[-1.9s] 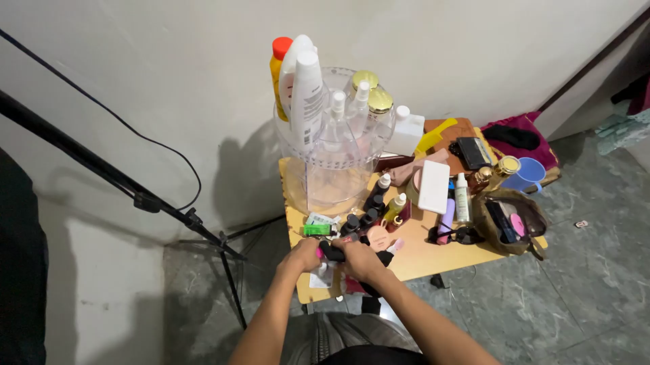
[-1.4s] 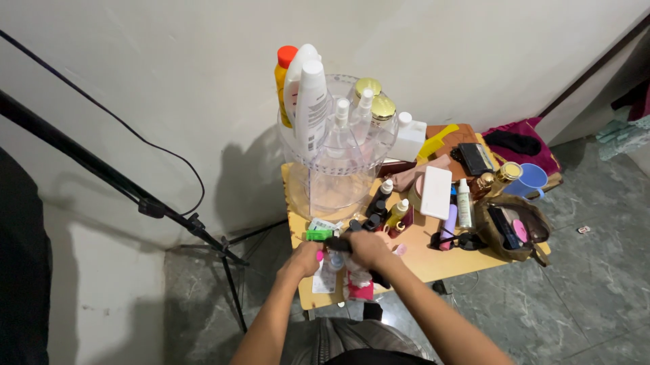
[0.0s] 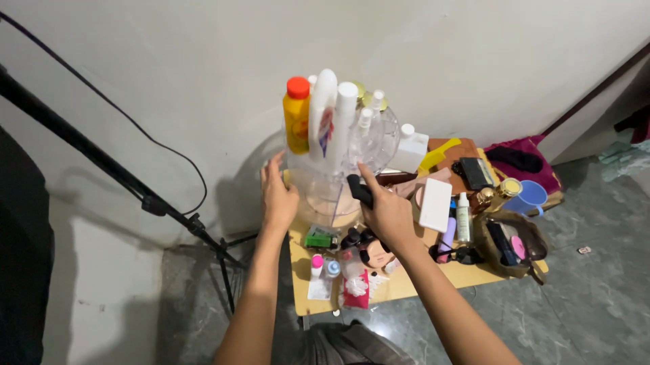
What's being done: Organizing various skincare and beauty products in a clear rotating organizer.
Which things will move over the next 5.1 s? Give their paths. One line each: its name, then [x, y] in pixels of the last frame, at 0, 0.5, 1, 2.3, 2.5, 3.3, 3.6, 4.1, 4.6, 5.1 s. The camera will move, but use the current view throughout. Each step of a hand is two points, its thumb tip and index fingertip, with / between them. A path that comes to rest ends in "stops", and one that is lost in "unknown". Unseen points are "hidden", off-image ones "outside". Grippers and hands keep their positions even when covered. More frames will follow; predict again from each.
clear rotating organizer: [330, 174] [332, 177] [328, 174] [328, 174] [328, 174] [323, 172] [322, 171] [318, 165] stops
black cloth: [360, 191] [387, 176] [387, 198] [363, 223] [351, 214] [401, 200] [404, 204] [412, 210] [416, 218] [416, 220]
white bottle with pink cap: [317, 267] [317, 267] [317, 267] [333, 207] [346, 211] [350, 221] [354, 224] [362, 233] [366, 240] [365, 238]
left hand: [290, 186]/[281, 151] [297, 198]/[282, 169] [309, 242]/[301, 221] [335, 211]/[347, 206] [345, 210]/[365, 204] [302, 189]/[280, 170] [298, 189]/[285, 164] [331, 220]/[318, 186] [328, 240]/[328, 203] [341, 232]/[330, 200]
right hand: [365, 201]/[361, 162] [388, 188]/[384, 146] [389, 212]/[391, 193] [353, 212]/[356, 201] [326, 206]/[343, 184] [369, 180]/[372, 191] [370, 186]/[374, 192] [381, 194]/[386, 199] [385, 200]/[396, 204] [393, 199]/[388, 213]

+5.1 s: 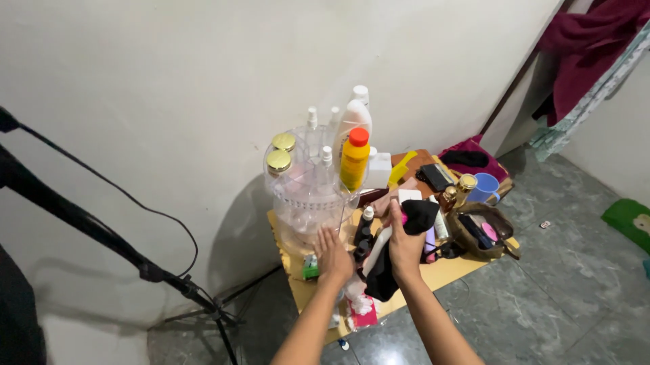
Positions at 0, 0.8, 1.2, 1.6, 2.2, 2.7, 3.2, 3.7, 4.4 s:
black cloth: [417, 218] [399, 216] [395, 218] [414, 208] [430, 196] [368, 222] [354, 243] [386, 229] [383, 239]
white bottle with pink cap: [381, 243] [369, 245] [364, 246] [369, 230] [386, 225] [350, 240] [330, 247] [322, 237] [321, 230]
left hand: [347, 252]/[330, 224] [308, 254]/[294, 224] [331, 249]/[301, 229] [366, 257]/[371, 233] [375, 235]/[381, 230] [356, 258]/[343, 231] [338, 249]/[330, 238] [336, 237]/[319, 227] [334, 235]/[315, 219]
right hand: [393, 205]/[391, 218] [376, 205]/[375, 222] [370, 208]/[368, 223] [401, 197]/[383, 198] [408, 193]/[400, 196] [374, 242]/[372, 213] [360, 252]/[348, 231] [379, 241]/[388, 223] [376, 249]/[382, 236]

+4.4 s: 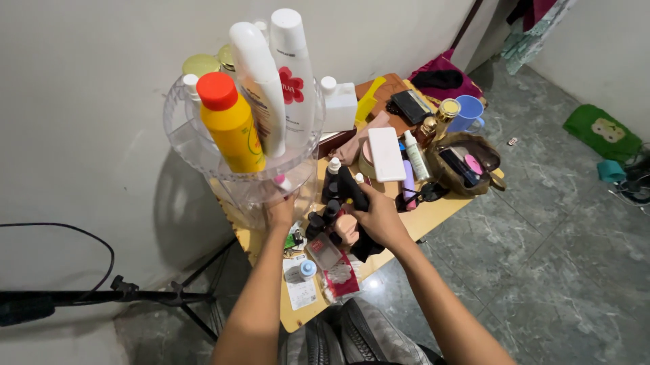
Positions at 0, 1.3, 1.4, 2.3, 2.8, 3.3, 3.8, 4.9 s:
black cloth: [352, 195] [396, 80] [401, 72] [389, 79] [400, 125] [335, 143] [358, 159] [349, 134]
white bottle with pink cap: [280, 187] [255, 183] stops
yellow spray bottle: hidden [361, 155] [360, 141] [342, 180] [309, 158] [309, 208] [304, 196] [303, 179]
left hand: [296, 190]/[270, 175] [365, 154]/[351, 127] [360, 147]/[355, 127] [319, 158]/[322, 143] [322, 159]/[320, 142] [315, 187]/[309, 159] [311, 168]/[321, 162] [317, 155]/[322, 155]
right hand: [345, 209]/[352, 191] [370, 108]/[387, 111] [368, 84]/[377, 94] [413, 49]/[355, 74] [447, 78]/[396, 83] [330, 143]/[317, 142] [359, 116]/[333, 103] [349, 98]/[328, 100]

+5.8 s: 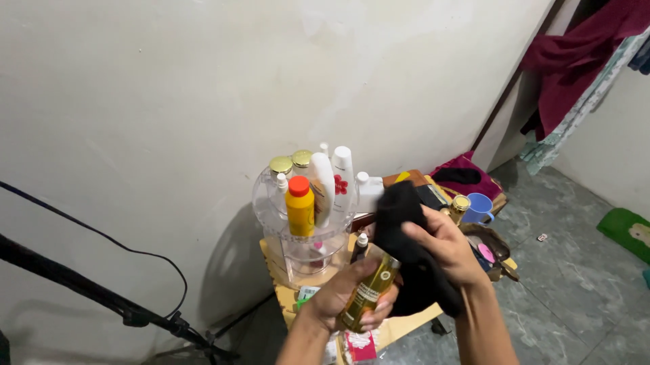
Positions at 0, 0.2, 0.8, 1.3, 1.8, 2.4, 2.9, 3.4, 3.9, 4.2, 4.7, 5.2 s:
black cloth: [409, 243] [385, 219] [397, 244] [398, 250] [374, 293] [366, 292] [372, 292] [394, 289] [402, 276] [404, 275] [392, 282] [443, 299]
yellow spray bottle: [370, 290] [375, 263] [366, 297] [351, 270] [312, 284] [313, 271] stops
dark purple spray bottle: [360, 249] [360, 249] [360, 249] [360, 249] [360, 249] [360, 249] [360, 249] [360, 249] [359, 244] [360, 237] [363, 235] [379, 265]
left hand: [362, 255]/[385, 292] [397, 261]/[383, 263] [357, 262]/[392, 286] [361, 282]/[346, 258] [319, 287]/[312, 269] [318, 276]/[310, 270] [337, 311]/[320, 297] [357, 303]/[347, 281] [352, 285]/[350, 267] [349, 283]/[344, 262] [351, 283]/[346, 264] [392, 271]/[380, 254]
right hand: [406, 226]/[389, 211] [388, 210]/[382, 209] [399, 228]/[382, 218] [409, 217]/[398, 213] [374, 281]/[371, 273] [367, 277]/[362, 263] [374, 279]/[370, 264] [387, 269]/[393, 259] [357, 249]/[362, 235] [357, 242]/[361, 225] [367, 236]/[371, 232] [400, 239]/[401, 243]

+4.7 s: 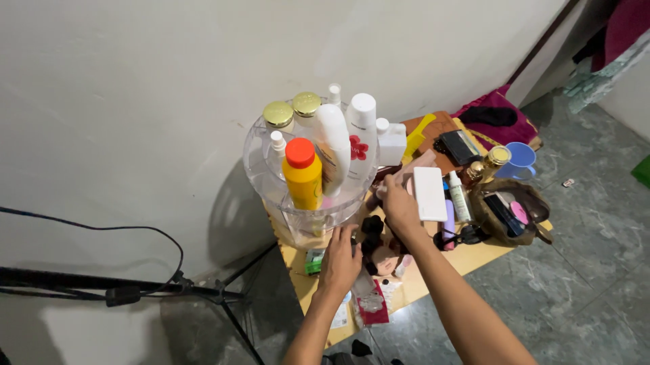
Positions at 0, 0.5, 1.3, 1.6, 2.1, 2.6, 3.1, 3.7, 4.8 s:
black cloth: [404, 241] [470, 285] [410, 272] [404, 298] [414, 299] [452, 231] [448, 271] [371, 233] [362, 264]
dark purple spray bottle: [377, 197] [400, 252] [395, 268] [392, 282] [405, 278] [406, 272] [380, 240] [358, 229] [340, 221]
left hand: [359, 244]/[355, 223] [410, 247]/[396, 223] [396, 256]/[389, 246] [376, 234]/[400, 237] [388, 233]/[412, 230] [425, 272]/[399, 253] [391, 247]/[375, 222] [339, 249]/[328, 221] [317, 257]/[319, 233]
right hand: [381, 190]/[386, 185] [424, 211]/[424, 213] [415, 179]/[402, 204] [441, 210]/[417, 181] [458, 213]/[438, 187] [422, 212]/[440, 213] [408, 215]/[424, 221] [365, 231]/[369, 219] [349, 265]/[358, 250]

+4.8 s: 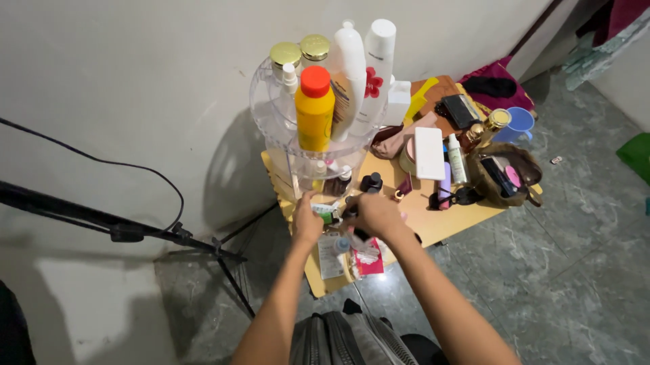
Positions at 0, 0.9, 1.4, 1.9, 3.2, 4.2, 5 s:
black cloth: [356, 218] [373, 210] [389, 220] [374, 162] [347, 235] [374, 194] [414, 226]
pink bottle with blue cap: [341, 246] [351, 205] [374, 201] hidden [324, 191] [325, 185] [295, 181]
left hand: [313, 213]/[314, 191] [345, 186]/[348, 183] [358, 170]/[376, 171] [370, 179]/[367, 168] [320, 201]/[303, 172] [330, 181]/[289, 170] [325, 191]/[285, 178]
right hand: [344, 218]/[353, 205] [367, 163]/[363, 153] [401, 123]/[390, 146] [349, 150]/[357, 114] [320, 192]/[327, 181] [363, 160]/[361, 135] [374, 190]/[377, 167]

